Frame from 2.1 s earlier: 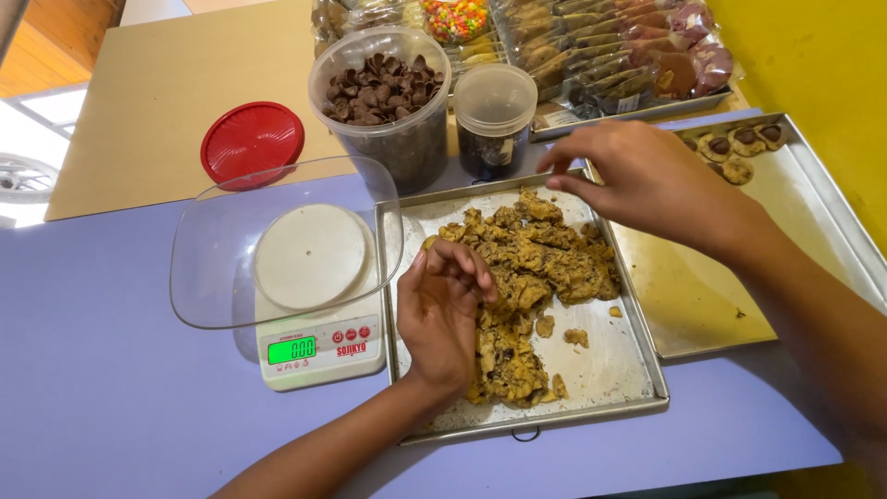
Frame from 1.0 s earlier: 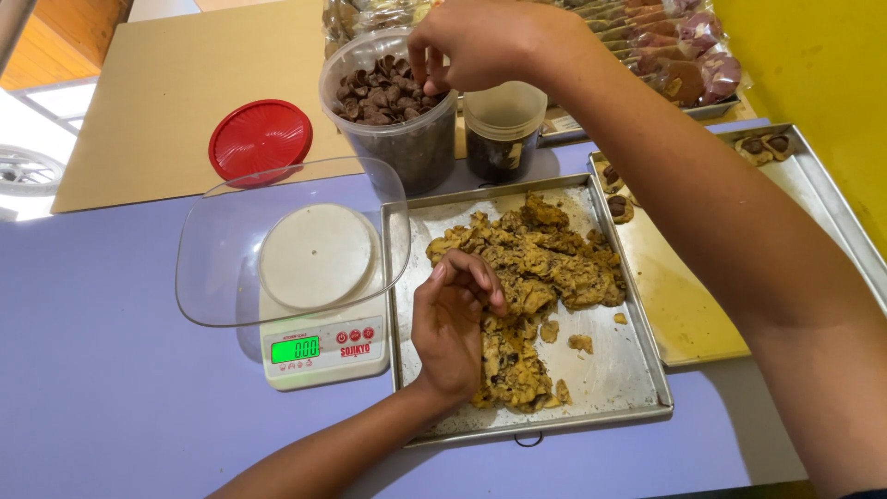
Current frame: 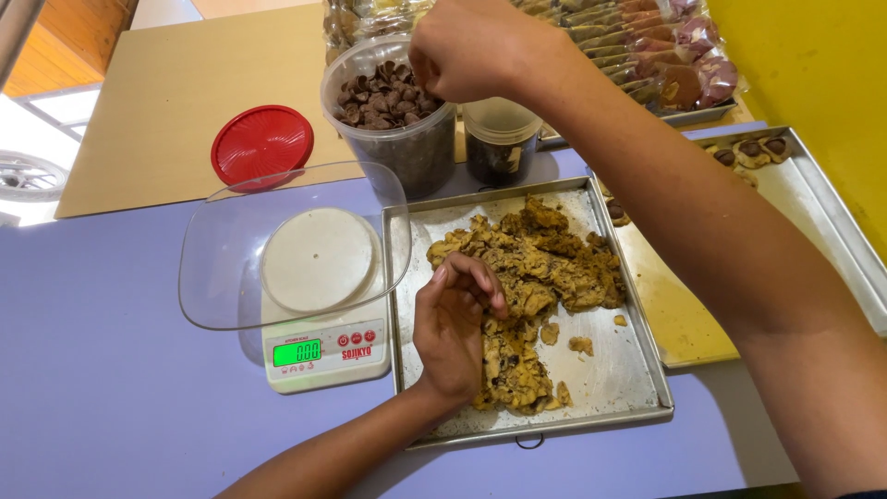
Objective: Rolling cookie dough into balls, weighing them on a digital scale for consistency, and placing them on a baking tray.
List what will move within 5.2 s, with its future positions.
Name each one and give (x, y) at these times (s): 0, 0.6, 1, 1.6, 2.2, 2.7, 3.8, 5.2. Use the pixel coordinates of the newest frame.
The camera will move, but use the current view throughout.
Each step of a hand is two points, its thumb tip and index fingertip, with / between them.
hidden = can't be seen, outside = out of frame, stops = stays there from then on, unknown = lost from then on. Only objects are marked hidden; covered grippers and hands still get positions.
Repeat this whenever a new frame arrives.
chocolate cereal flake: hidden (517, 76) (709, 159) (747, 176) (743, 176) (743, 175) (744, 173) (743, 181)
right hand: (449, 69)/(431, 91) (520, 74)/(521, 67) (715, 160)/(716, 160) (764, 172)/(772, 172) (762, 178)/(762, 179) (756, 173)/(759, 169) (757, 180)/(759, 170) (755, 185)/(735, 167)

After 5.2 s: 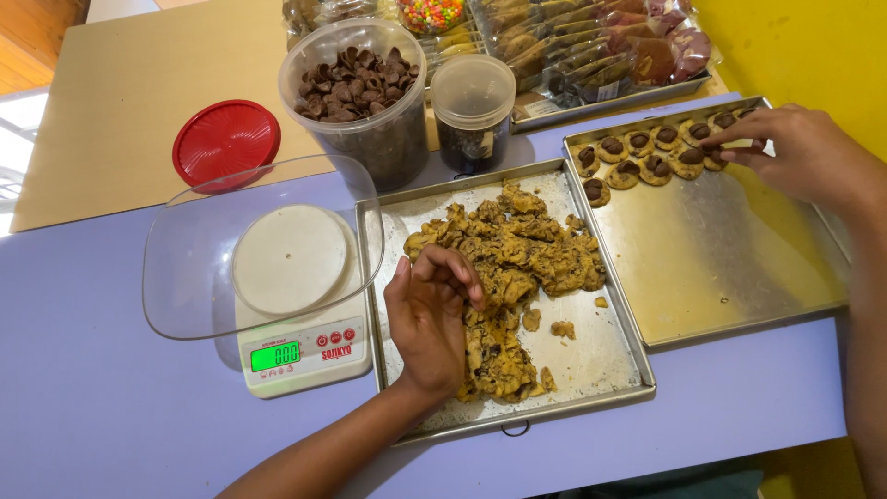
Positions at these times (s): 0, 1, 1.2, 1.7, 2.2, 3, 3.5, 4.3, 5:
right hand: (727, 158)/(707, 141) (745, 151)/(697, 140) (739, 149)/(701, 142) (722, 144)/(720, 137) (720, 148)/(718, 143) (721, 153)/(715, 149) (724, 155)/(718, 147) (721, 162)/(719, 154) (628, 174)/(610, 150)

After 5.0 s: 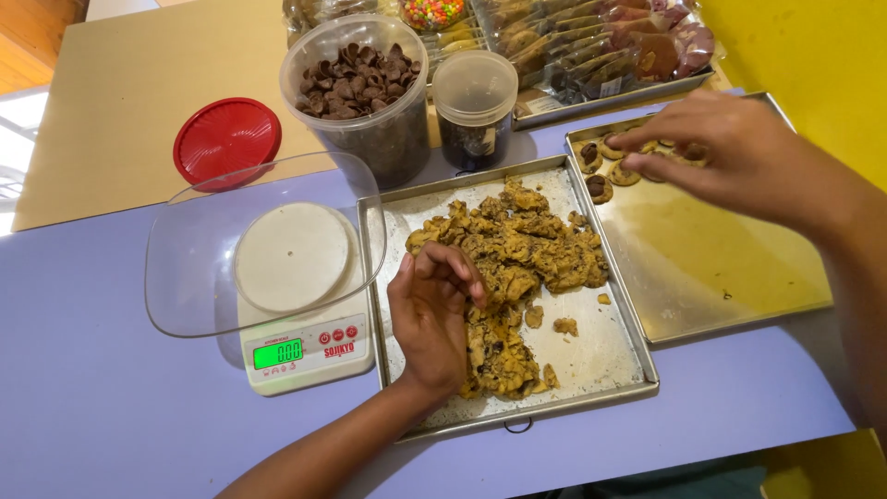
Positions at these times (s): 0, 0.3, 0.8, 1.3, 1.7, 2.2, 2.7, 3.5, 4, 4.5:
small cookie dough ball: hidden hidden hidden (521, 189) (529, 184) (525, 181) (532, 160) (444, 284) stops
left hand: (408, 262)/(461, 280) (405, 260)/(457, 278) (399, 261)/(456, 276) (399, 262)/(456, 277) (402, 261)/(457, 277) (402, 259)/(457, 276) (406, 263)/(438, 244) (405, 244)/(466, 234) (389, 256)/(461, 237) (388, 256)/(461, 236)
right hand: (631, 171)/(613, 148) (566, 228)/(516, 196) (531, 219)/(519, 202) (528, 210)/(519, 185) (568, 188)/(508, 154) (522, 198)/(520, 186) (529, 174)/(529, 165) (510, 205)/(482, 179) (508, 264)/(491, 246) (504, 251)/(499, 249)

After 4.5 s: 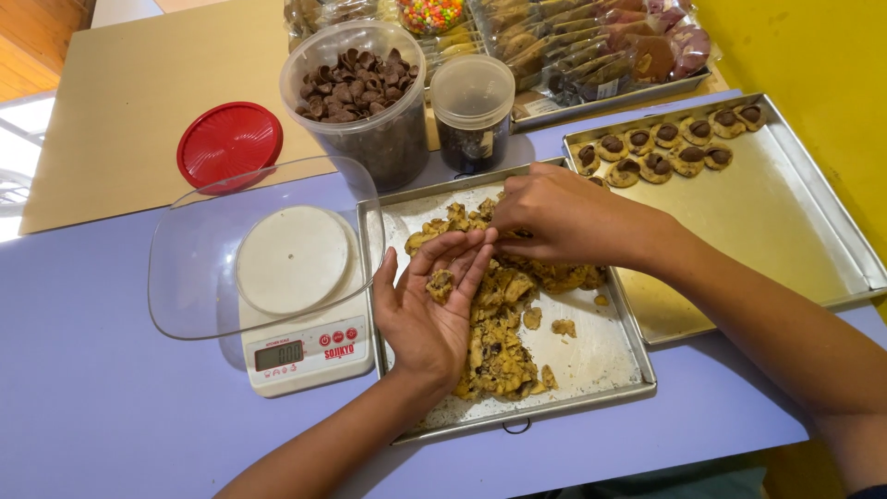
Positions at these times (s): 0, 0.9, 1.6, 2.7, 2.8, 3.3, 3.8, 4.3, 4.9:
left hand: (386, 256)/(458, 236) (388, 254)/(458, 236) (389, 255)/(454, 233) (391, 251)/(465, 226) (391, 251)/(465, 226) (394, 251)/(467, 226) (395, 250)/(462, 220) (398, 246)/(461, 220) (398, 247)/(457, 213)
right hand: (501, 251)/(496, 249) (502, 247)/(498, 237) (516, 204)/(509, 204) (503, 249)/(496, 233) (505, 250)/(499, 235) (515, 222)/(503, 223) (512, 206)/(522, 202) (453, 285)/(440, 272) (443, 317)/(432, 273)

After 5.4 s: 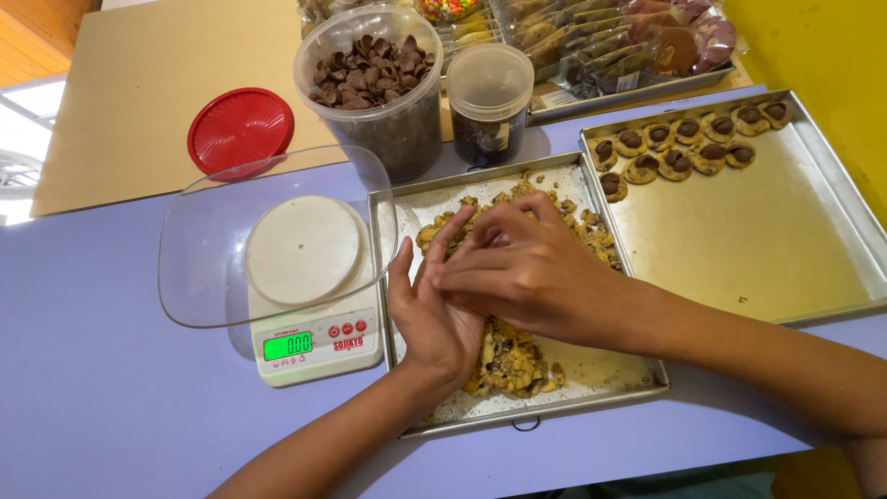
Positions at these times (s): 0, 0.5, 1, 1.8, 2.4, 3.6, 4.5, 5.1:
left hand: (408, 239)/(468, 210) (406, 239)/(468, 211) (404, 235)/(472, 206) (405, 234)/(471, 206) (406, 233)/(475, 215) (412, 239)/(485, 219) (412, 235)/(496, 216) (438, 233)/(498, 225)
right hand: (450, 303)/(434, 280) (481, 291)/(441, 286) (506, 265)/(435, 274) (455, 289)/(446, 285) (490, 295)/(451, 304) (453, 311)/(456, 294) (472, 298)/(434, 289) (467, 299)/(448, 289)

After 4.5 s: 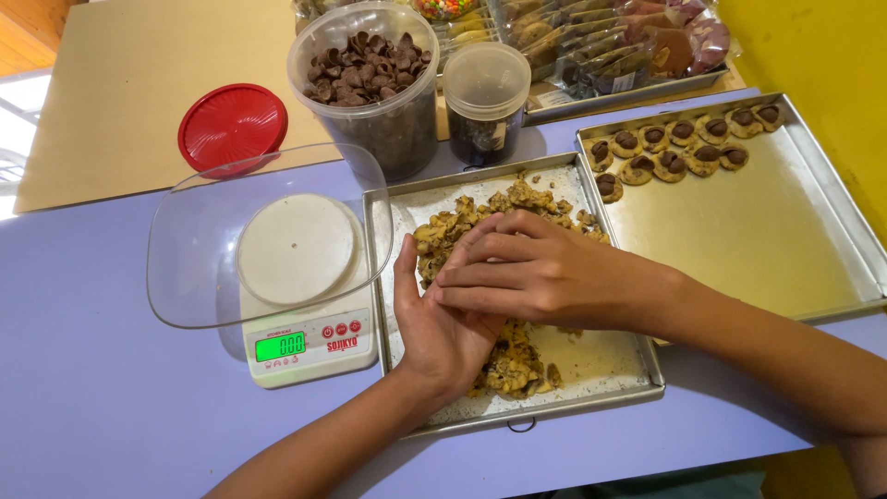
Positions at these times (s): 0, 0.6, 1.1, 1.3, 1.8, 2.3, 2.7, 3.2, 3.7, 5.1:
left hand: (410, 235)/(494, 216) (436, 233)/(496, 226) (432, 244)/(489, 239) (436, 247)/(488, 235) (426, 257)/(477, 235) (422, 255)/(478, 233) (417, 255)/(479, 234) (413, 252)/(478, 235) (420, 257)/(480, 234) (408, 241)/(490, 244)
right hand: (470, 299)/(432, 289) (465, 300)/(446, 289) (466, 331)/(447, 294) (469, 343)/(443, 288) (537, 204)/(524, 196) (504, 255)/(502, 238) (511, 251)/(513, 248) (533, 219)/(513, 230) (519, 199)/(524, 199) (468, 300)/(428, 299)

